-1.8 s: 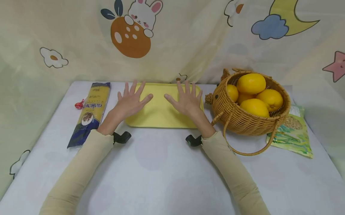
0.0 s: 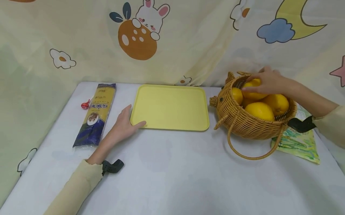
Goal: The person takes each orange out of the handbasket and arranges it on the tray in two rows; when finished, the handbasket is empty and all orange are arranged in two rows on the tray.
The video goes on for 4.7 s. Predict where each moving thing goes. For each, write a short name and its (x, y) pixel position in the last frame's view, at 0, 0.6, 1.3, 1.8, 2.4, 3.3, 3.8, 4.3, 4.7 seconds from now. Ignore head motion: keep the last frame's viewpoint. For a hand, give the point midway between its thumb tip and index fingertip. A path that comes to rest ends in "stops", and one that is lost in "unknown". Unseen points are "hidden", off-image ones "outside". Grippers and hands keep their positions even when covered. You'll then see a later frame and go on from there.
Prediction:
yellow orange: (254, 89) (254, 93) (255, 94) (255, 94) (255, 93) (250, 69) (213, 63) (168, 73) (153, 76)
right hand: (247, 85) (246, 90) (243, 93) (244, 96) (245, 95) (244, 68) (209, 58) (166, 72) (150, 76)

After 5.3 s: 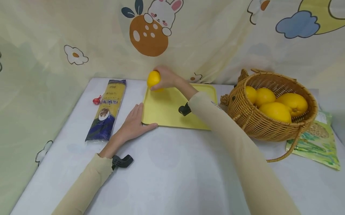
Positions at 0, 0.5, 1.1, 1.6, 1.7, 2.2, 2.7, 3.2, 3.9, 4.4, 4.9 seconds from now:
right hand: (153, 81) (152, 82) (152, 80) (154, 99) (162, 110) (215, 120) (243, 109) (262, 99) (257, 104) (256, 108) (264, 111)

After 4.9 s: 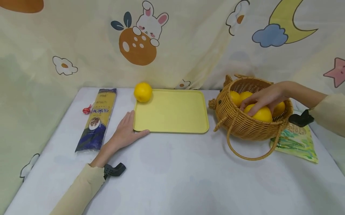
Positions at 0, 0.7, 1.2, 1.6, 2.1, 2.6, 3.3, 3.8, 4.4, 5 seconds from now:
yellow orange: (258, 113) (259, 108) (250, 83) (228, 74) (184, 79) (167, 83) (160, 91) stops
right hand: (247, 112) (251, 105) (249, 77) (226, 69) (182, 74) (162, 78) (157, 82) (159, 82) (163, 81) (178, 85)

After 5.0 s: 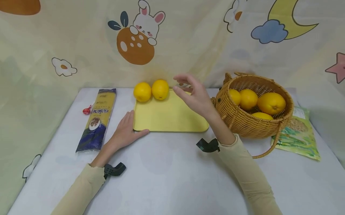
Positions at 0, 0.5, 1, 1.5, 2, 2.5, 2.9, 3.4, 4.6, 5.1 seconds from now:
yellow orange: (234, 97) (234, 97) (234, 97) (234, 97) (234, 97) (234, 97) (235, 97) (237, 96) (238, 96) (241, 96)
right hand: (175, 83) (176, 87) (195, 89) (247, 77) (238, 86) (232, 89) (233, 89) (233, 90) (236, 89) (239, 90)

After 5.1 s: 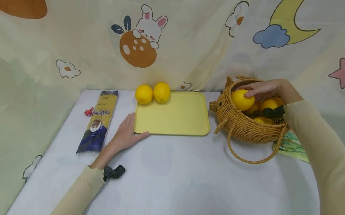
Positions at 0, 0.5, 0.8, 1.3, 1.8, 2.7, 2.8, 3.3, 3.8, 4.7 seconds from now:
yellow orange: (243, 100) (245, 96) (245, 98) (249, 93) (263, 84) (195, 42) (188, 40) (175, 52) (178, 81) (179, 91)
right hand: (240, 93) (245, 92) (244, 92) (248, 86) (264, 75) (198, 34) (192, 31) (181, 39) (178, 71) (178, 84)

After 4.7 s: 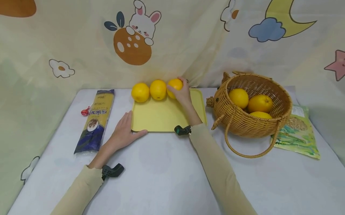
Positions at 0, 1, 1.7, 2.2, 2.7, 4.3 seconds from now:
right hand: (174, 81) (177, 80) (184, 76) (187, 74) (185, 73) (269, 2)

